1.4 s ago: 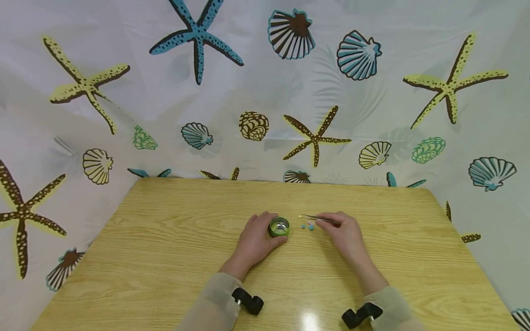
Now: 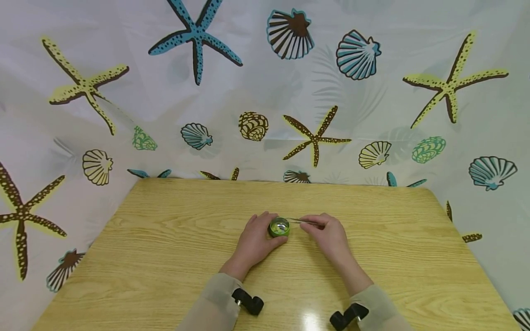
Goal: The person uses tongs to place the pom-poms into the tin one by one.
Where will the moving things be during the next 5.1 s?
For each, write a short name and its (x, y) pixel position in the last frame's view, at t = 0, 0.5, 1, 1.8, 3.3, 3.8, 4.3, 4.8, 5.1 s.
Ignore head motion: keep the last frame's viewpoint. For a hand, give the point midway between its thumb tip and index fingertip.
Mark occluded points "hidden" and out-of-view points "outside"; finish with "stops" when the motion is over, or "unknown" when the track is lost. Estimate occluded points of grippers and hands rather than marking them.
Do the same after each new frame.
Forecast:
metal tweezers: (303, 222) (315, 217) (328, 218) (330, 221) (329, 221) (326, 221) (317, 221) (306, 223) (303, 224)
small pink pom-pom: (310, 223) (310, 223) (310, 223) (310, 223) (311, 221) (308, 218) (298, 219) (286, 222) (283, 224)
right hand: (283, 216) (293, 212) (304, 212) (307, 215) (307, 216) (304, 215) (295, 215) (285, 218) (282, 219)

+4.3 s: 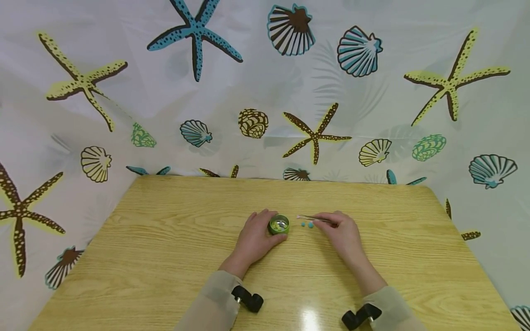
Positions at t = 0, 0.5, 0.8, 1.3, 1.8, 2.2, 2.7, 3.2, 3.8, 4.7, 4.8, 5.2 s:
metal tweezers: (317, 219) (305, 221) (303, 222) (303, 223) (304, 221) (314, 216) (326, 215) (330, 215) (332, 218) stops
small pink pom-pom: (298, 217) (286, 220) (283, 222) (283, 223) hidden hidden hidden hidden hidden hidden hidden hidden
right hand: (295, 213) (285, 216) (282, 217) (282, 217) (284, 215) (292, 212) (301, 210) (306, 210) (308, 212) (308, 215) stops

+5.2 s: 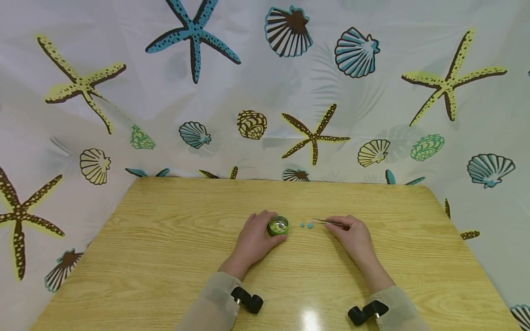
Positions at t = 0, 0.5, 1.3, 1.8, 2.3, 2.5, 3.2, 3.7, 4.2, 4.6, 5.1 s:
metal tweezers: (330, 222) (330, 222) (330, 221) (328, 218) (317, 218) (311, 219) (303, 223) (303, 224) (304, 225) (308, 222) (321, 221)
small pink pom-pom: (311, 222) (311, 222) (312, 221) (310, 217) (298, 217) (292, 218) (284, 223) (284, 223) hidden hidden hidden
right hand: (307, 217) (307, 217) (308, 217) (306, 213) (295, 214) (289, 215) (284, 218) (284, 218) (284, 220) (287, 217) (297, 216)

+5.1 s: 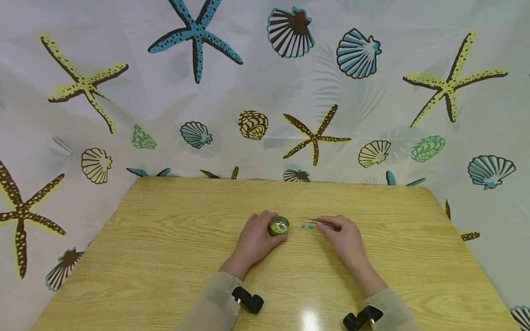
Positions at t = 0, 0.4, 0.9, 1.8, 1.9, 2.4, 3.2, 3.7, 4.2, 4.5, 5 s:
metal tweezers: (321, 222) (327, 222) (331, 225) (331, 226) (331, 226) (332, 225) (335, 226) (335, 227) (335, 224) (333, 220) (324, 218)
larger blue pom-pom: (311, 226) (311, 226) (311, 226) (311, 226) (311, 226) (313, 225) (315, 225) (316, 226) (317, 223) (314, 218) (306, 217)
right hand: (297, 216) (305, 217) (307, 218) (306, 220) (306, 219) (308, 220) (310, 220) (311, 220) (312, 218) (309, 215) (300, 213)

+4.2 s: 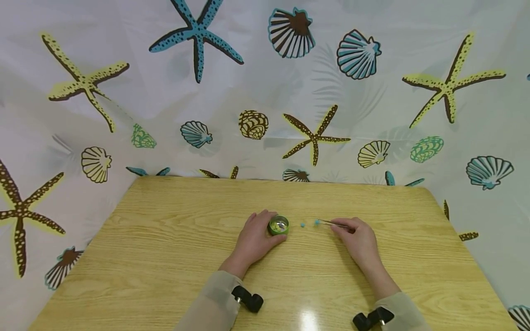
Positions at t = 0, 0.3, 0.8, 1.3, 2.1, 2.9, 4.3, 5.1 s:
metal tweezers: (335, 223) (332, 220) (323, 218) (312, 218) (302, 221) (302, 220) (323, 221) (321, 224)
larger blue pom-pom: (316, 222) (314, 218) (305, 216) (293, 216) (283, 220) (281, 226) stops
right hand: (311, 217) (309, 215) (300, 213) (290, 212) (281, 215) (281, 215) (301, 215) (299, 218)

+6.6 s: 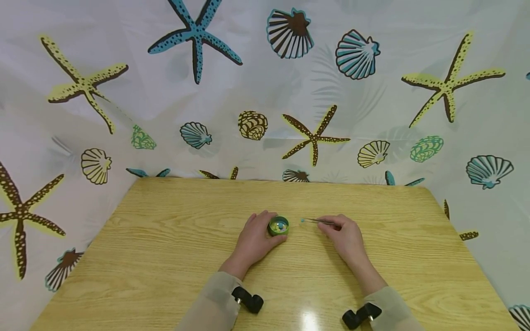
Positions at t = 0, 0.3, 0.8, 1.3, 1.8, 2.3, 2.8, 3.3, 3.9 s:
metal tweezers: (320, 222) (319, 218) (309, 217) (301, 220) (299, 221) (302, 219) (315, 216) (334, 216) (349, 217)
small blue pom-pom: (302, 221) (300, 217) (289, 216) (282, 220) (279, 222) hidden hidden hidden hidden
right hand: (299, 216) (298, 213) (288, 212) (280, 214) (279, 216) (282, 214) (294, 211) (311, 211) (323, 210)

